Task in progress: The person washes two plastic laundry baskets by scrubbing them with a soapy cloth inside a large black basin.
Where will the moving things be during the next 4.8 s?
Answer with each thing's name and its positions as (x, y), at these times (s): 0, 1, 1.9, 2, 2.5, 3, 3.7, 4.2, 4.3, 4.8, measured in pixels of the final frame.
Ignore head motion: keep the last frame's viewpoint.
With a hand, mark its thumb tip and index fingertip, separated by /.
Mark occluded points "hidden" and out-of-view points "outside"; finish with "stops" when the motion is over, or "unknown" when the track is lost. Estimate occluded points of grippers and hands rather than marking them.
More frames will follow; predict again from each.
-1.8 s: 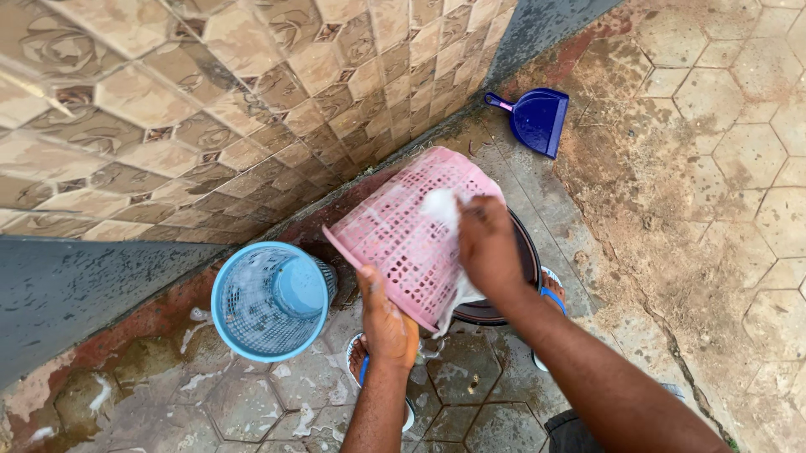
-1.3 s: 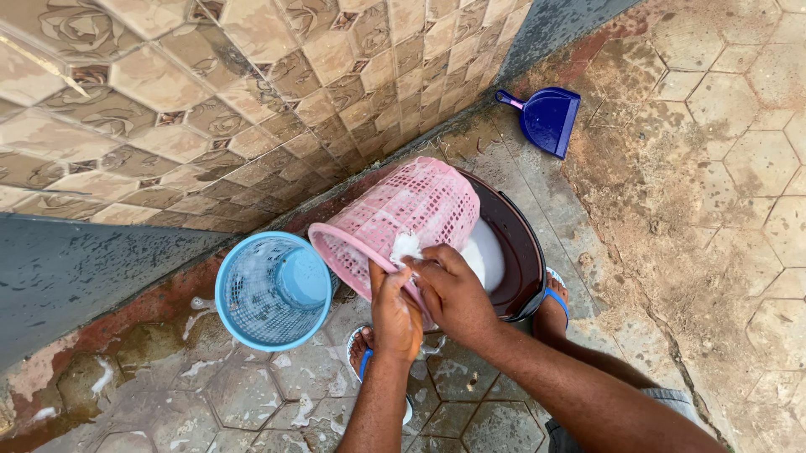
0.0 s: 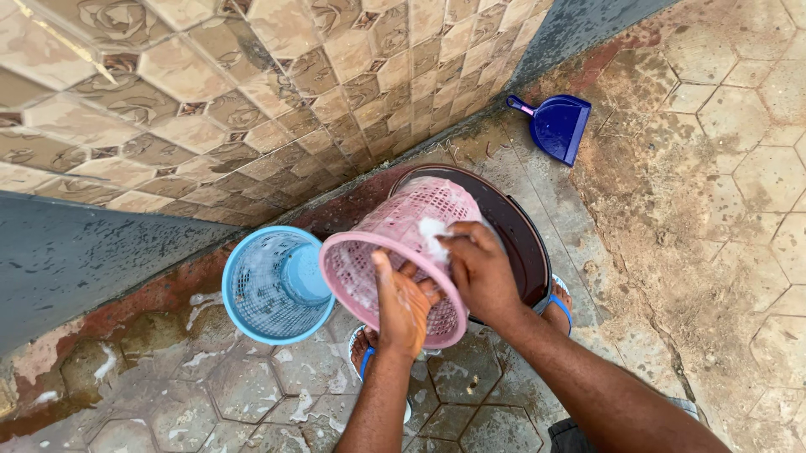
pink plastic basket: (403, 258) (424, 227) (406, 238) (383, 230) (360, 222) (414, 184) (409, 177) (422, 176) (411, 177) (411, 183)
white soapy cloth: (435, 237) (420, 252) (456, 245) (445, 253) (455, 246) (494, 224) (476, 248) (418, 261) (439, 251) (445, 266)
left hand: (375, 264)/(404, 244) (410, 272)/(401, 243) (427, 275)/(420, 250) (430, 280)/(426, 251) (424, 279)/(420, 258) (393, 252)/(332, 241) (396, 254)/(381, 249) (376, 255)/(382, 250) (374, 257)/(378, 252) (374, 256)/(376, 252)
right hand: (453, 257)/(438, 245) (437, 268)/(425, 259) (462, 238)/(458, 215) (450, 247)/(448, 225) (444, 242)/(454, 216) (480, 223)/(495, 201) (467, 227)/(477, 219) (443, 286)/(426, 253) (467, 272)/(444, 240) (484, 264)/(448, 235)

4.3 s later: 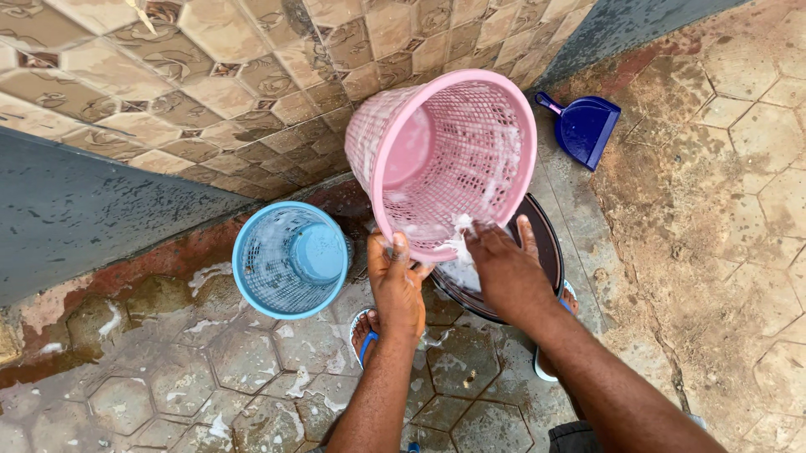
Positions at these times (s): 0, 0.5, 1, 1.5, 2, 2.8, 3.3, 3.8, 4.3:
pink plastic basket: (443, 164) (442, 169) (461, 166) (463, 168) (453, 176) (467, 199) (508, 228) (520, 260) (530, 267)
white soapy cloth: (461, 242) (464, 257) (448, 258) (436, 250) (473, 281) (455, 249) (456, 234) (470, 216) (496, 226)
left hand: (397, 240)/(401, 236) (397, 240)/(398, 236) (404, 241)/(409, 236) (400, 242)/(405, 220) (415, 237)/(425, 232) (436, 245)/(434, 214) (459, 272)/(450, 215) (462, 282)/(457, 235) (471, 282)/(456, 236)
right hand: (487, 267)/(467, 232) (504, 260)/(471, 227) (484, 277)/(459, 241) (466, 278)/(446, 250) (496, 256)/(481, 246) (467, 248)/(466, 253) (457, 261)/(448, 242) (499, 230)/(482, 214) (516, 206)/(511, 191)

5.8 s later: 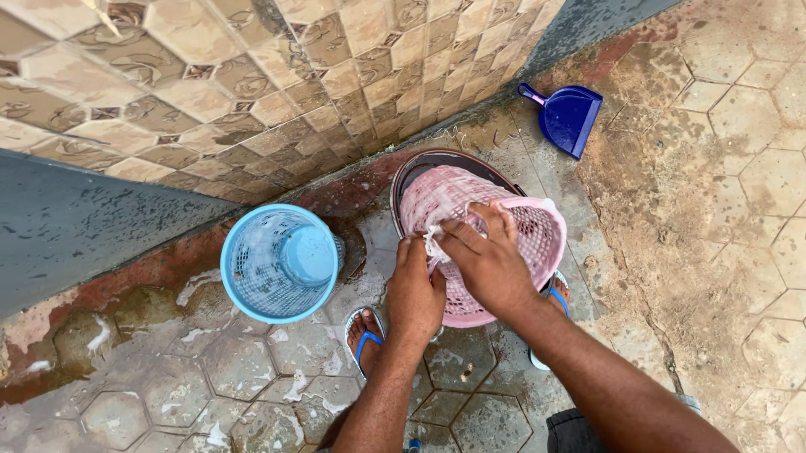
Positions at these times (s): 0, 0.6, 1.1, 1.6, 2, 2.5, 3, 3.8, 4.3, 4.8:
pink plastic basket: (484, 244) (474, 245) (469, 239) (478, 245) (471, 244) (477, 250) (468, 240) (476, 241) (466, 234) (442, 186)
white soapy cloth: (436, 244) (427, 245) (425, 242) (449, 217) (470, 221) (453, 235) (431, 250) (478, 218) (463, 225) (459, 176)
left hand: (435, 270)/(421, 235) (425, 269)/(413, 238) (425, 268)/(410, 239) (429, 268)/(418, 246) (420, 265)/(413, 240) (422, 266)/(417, 239) (420, 262)/(415, 239) (428, 263)/(418, 243) (414, 258)/(406, 235) (392, 240)/(382, 230)
right hand: (463, 250)/(441, 237) (453, 251)/(433, 239) (454, 248)/(432, 239) (469, 225)/(455, 212) (505, 202)/(499, 179) (494, 223)/(474, 203) (464, 248)/(438, 234) (512, 202)/(495, 187) (503, 210)/(492, 193) (524, 205)/(535, 210)

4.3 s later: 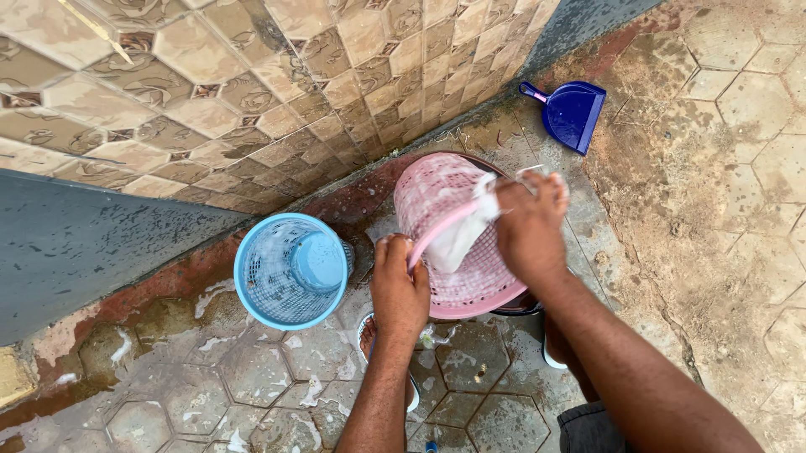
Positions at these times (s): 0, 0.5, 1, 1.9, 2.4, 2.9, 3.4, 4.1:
pink plastic basket: (467, 237) (442, 190) (440, 175) (501, 202) (506, 220) (512, 234) (531, 257) (537, 256)
white soapy cloth: (465, 228) (460, 179) (434, 177) (463, 215) (447, 232) (446, 228) (492, 199) (477, 208)
left hand: (417, 262)/(408, 240) (394, 245)/(384, 235) (397, 242)/(373, 218) (406, 245)/(428, 245) (421, 255)/(430, 242) (421, 251)/(439, 242) (466, 285)/(466, 258) (466, 291)/(468, 271)
right hand: (504, 211)/(493, 195) (525, 205)/(537, 210) (490, 254)/(467, 236) (436, 261)/(437, 248) (439, 257)/(435, 241) (443, 268)/(432, 245) (500, 207)/(497, 194) (487, 220)/(471, 203)

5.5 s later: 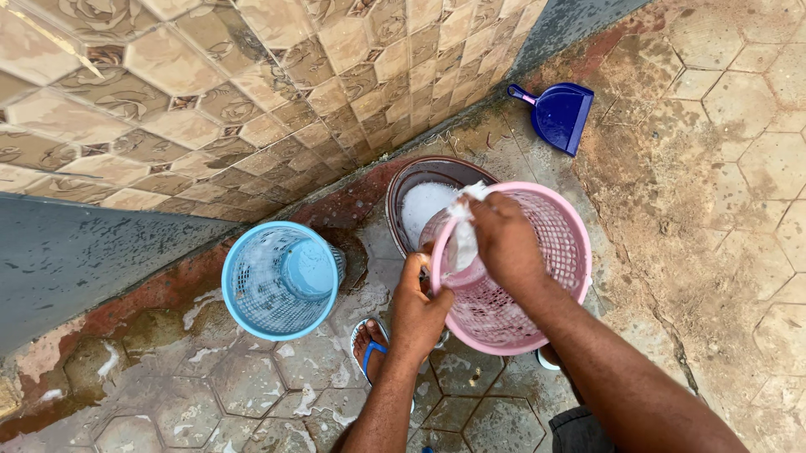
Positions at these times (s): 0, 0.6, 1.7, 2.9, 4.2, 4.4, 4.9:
pink plastic basket: (508, 266) (498, 259) (501, 263) (477, 259) (453, 240) stops
white soapy cloth: (465, 221) (477, 217) (458, 212) (430, 260) (463, 265) (464, 259) (482, 233)
left hand: (449, 293)/(439, 261) (446, 295)/(442, 265) (448, 296)/(446, 258) (435, 278)/(425, 262) (438, 285)/(440, 263) (431, 282)/(432, 261) (405, 266)/(398, 252)
right hand: (474, 220)/(468, 204) (491, 202)/(484, 188) (472, 228)/(455, 211) (440, 273)/(436, 258) (466, 282)/(458, 254) (462, 273)/(459, 247) (486, 239)/(490, 220)

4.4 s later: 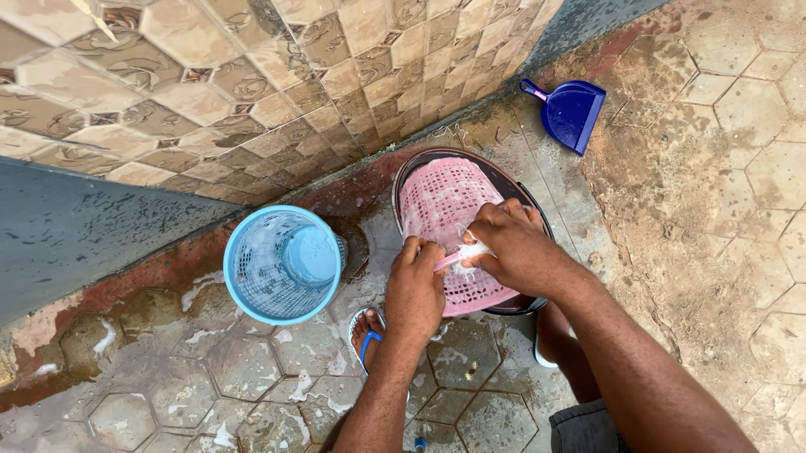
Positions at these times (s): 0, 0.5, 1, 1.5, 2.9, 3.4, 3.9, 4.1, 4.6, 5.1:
pink plastic basket: (458, 233) (459, 226) (450, 223) (448, 212) (442, 211) (434, 199) (432, 214) (433, 214) (436, 206) (426, 206)
white soapy cloth: (472, 253) (492, 227) (471, 248) (494, 222) (469, 247) (493, 223) (464, 250) (473, 240) (480, 234) (484, 224)
left hand: (437, 275)/(439, 253) (412, 257)/(405, 242) (437, 268)/(440, 243) (411, 248)/(406, 230) (444, 254)/(444, 240) (419, 247)/(412, 232) (440, 257)/(440, 244) (428, 253)/(428, 238) (427, 253)/(423, 238) (411, 252)/(407, 238)
right hand: (470, 266)/(467, 240) (496, 233)/(500, 214) (477, 255)/(470, 237) (504, 229)/(506, 206) (469, 259)/(469, 236) (490, 235)/(491, 205) (469, 259)/(463, 242) (467, 253)/(469, 229) (478, 248)/(476, 227) (473, 236)/(477, 217)

